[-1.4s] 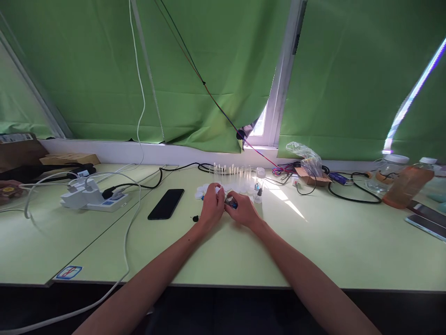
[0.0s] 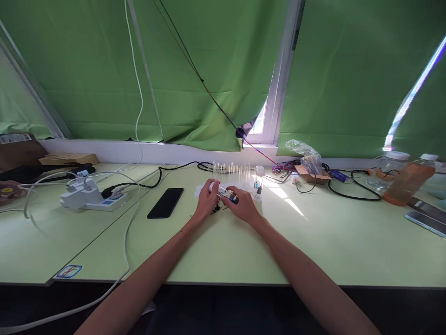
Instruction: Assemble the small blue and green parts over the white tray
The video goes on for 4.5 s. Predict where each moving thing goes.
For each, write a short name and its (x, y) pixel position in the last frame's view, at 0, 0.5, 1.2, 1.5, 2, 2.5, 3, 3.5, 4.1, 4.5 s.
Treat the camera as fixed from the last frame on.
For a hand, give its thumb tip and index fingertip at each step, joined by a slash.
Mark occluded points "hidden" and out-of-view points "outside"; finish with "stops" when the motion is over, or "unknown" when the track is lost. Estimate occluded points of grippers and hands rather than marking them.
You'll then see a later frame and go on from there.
left hand: (219, 181)/(221, 185) (219, 181)/(221, 179) (224, 187)/(224, 184) (224, 187)/(224, 184) (224, 186)/(224, 185) (221, 182)/(222, 178) (227, 188)/(224, 176) stops
right hand: (222, 198)/(225, 191) (223, 198)/(227, 195) (223, 202)/(225, 197) (224, 202)/(226, 198) (223, 202)/(225, 197) (226, 192)/(227, 193) (231, 190)/(229, 199) stops

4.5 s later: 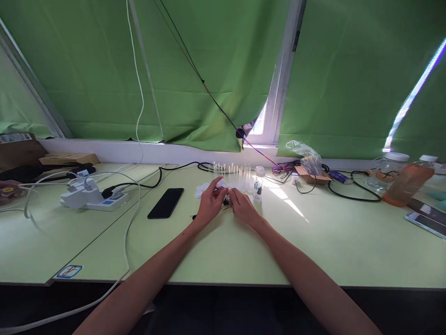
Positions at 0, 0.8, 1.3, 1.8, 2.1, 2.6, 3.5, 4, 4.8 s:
small clear plastic container: (226, 192) (228, 192) (229, 193) (229, 194) (229, 194) (229, 193) (231, 190) (261, 183) (258, 183)
left hand: (227, 189)/(225, 178) (227, 188)/(224, 176) (229, 189)/(226, 178) (229, 189)/(227, 179) (229, 190)/(227, 179) (230, 190)/(224, 176) (229, 189)/(224, 176) (229, 190)/(229, 190) (232, 193)/(231, 197)
right hand: (230, 191)/(230, 201) (226, 196)/(230, 192) (225, 199)/(230, 194) (224, 199)/(230, 195) (224, 199)/(229, 195) (226, 198)/(228, 194) (230, 194)/(232, 191) (257, 179)/(263, 177) (253, 184)/(260, 184)

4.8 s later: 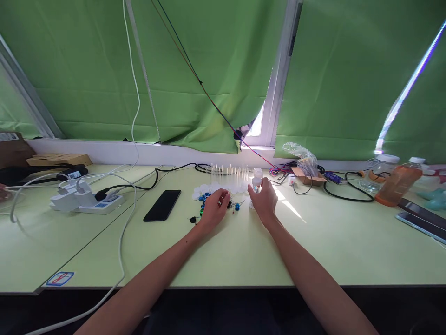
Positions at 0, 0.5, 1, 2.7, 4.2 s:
left hand: (230, 195)/(230, 198) (231, 195)/(231, 199) (228, 196)/(229, 197) (251, 162)/(248, 163) (246, 172)/(242, 177)
right hand: (252, 185)/(258, 185) (251, 183)/(262, 180) (235, 193)/(237, 196) (225, 207)/(227, 212) (221, 211)/(225, 216)

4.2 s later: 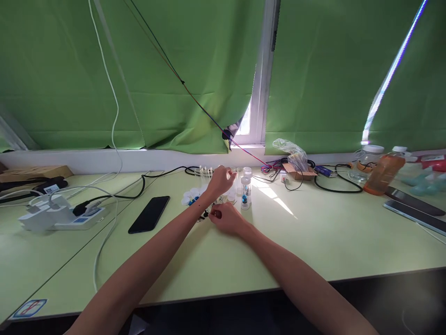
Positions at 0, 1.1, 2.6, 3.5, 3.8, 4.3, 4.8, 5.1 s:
left hand: (236, 173)/(233, 178) (205, 199)/(208, 197) (209, 199)/(211, 202) stops
right hand: (212, 216)/(216, 221) (217, 205)/(218, 212) (218, 205)/(217, 207) (219, 206)/(215, 204) (219, 207)/(215, 204) (219, 207)/(214, 204) (219, 208)/(214, 202) (219, 208)/(214, 206)

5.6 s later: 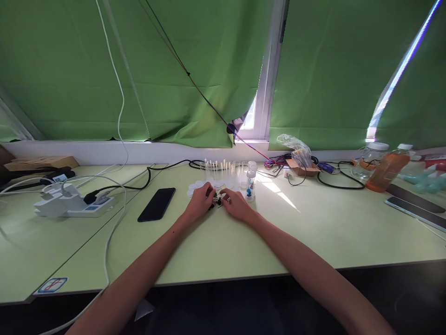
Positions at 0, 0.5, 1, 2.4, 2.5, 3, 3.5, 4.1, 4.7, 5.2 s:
small green part: hidden hidden hidden hidden hidden (217, 192) (219, 193) (221, 194) (208, 186) (208, 186)
left hand: (215, 190)/(214, 194) (217, 190)/(215, 194) (215, 189)/(213, 193) (218, 187)/(218, 190) (219, 188)/(218, 191) (221, 195)/(221, 192) (222, 195)/(222, 192) (224, 196)/(224, 193) (215, 186)/(212, 186) (214, 186)/(211, 186)
right hand: (223, 200)/(218, 194) (223, 198)/(218, 197) (222, 196)/(219, 197) (229, 192)/(227, 196) (228, 190)/(228, 195) (230, 184)/(230, 191) (228, 186)/(228, 192) (228, 187)/(226, 192) (227, 191)/(224, 192) (228, 194)/(223, 192)

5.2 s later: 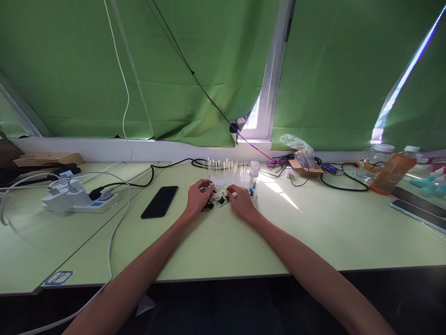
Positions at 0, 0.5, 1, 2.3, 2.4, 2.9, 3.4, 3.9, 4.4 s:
small green part: (210, 185) (213, 186) (212, 185) (213, 187) (213, 187) (218, 188) (224, 192) stops
left hand: (217, 185)/(214, 185) (219, 187)/(216, 186) (217, 185)/(214, 185) (219, 187)/(216, 187) (219, 187)/(216, 187) (221, 188)/(218, 187) (226, 193)/(228, 190) stops
right hand: (230, 193)/(225, 191) (227, 191)/(223, 192) (213, 211)/(206, 211) (212, 211)/(210, 213) (214, 210)/(212, 211) (223, 193)/(222, 195) (227, 187)/(226, 190) stops

